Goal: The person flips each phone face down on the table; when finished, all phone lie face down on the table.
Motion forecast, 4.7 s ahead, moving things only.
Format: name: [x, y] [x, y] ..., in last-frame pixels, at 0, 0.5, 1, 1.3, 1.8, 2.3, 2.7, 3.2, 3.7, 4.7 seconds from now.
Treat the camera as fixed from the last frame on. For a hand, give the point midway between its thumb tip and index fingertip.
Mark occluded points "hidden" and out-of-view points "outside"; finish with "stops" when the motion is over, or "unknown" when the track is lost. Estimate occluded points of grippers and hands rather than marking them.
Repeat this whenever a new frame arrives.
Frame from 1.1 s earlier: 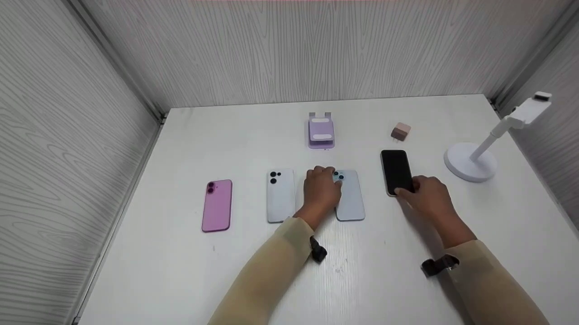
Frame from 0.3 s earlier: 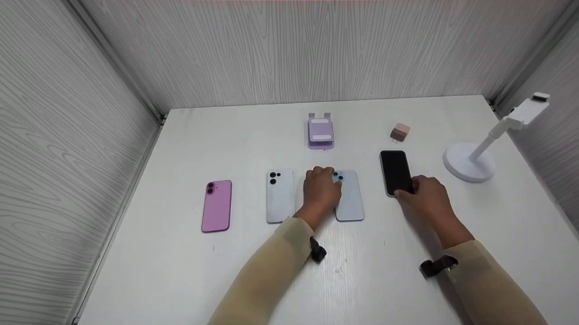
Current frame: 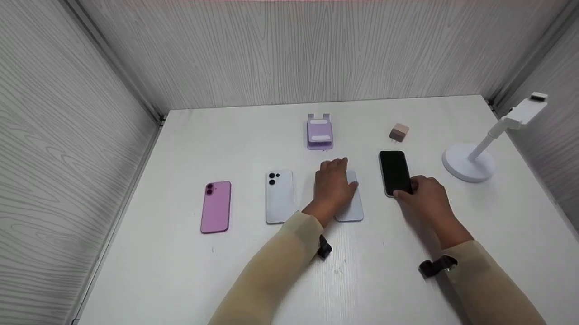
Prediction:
mint green phone: [394, 173] [394, 173] [394, 173] [395, 173] [394, 170] [400, 175] [405, 186] [406, 194] stops
left hand: [347, 166] [377, 176] [384, 180] [384, 181] [384, 184] [387, 189] [383, 180] [395, 163] [400, 175] [394, 170]
right hand: [398, 182] [399, 182] [398, 181] [400, 181] [401, 172] [405, 180] [409, 192] [410, 202] [408, 204] [409, 207]

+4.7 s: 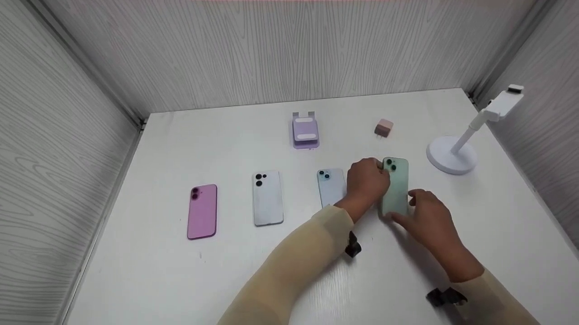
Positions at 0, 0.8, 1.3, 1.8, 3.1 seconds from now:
right hand: [396, 202] [403, 202] [402, 201] [400, 201] [402, 186]

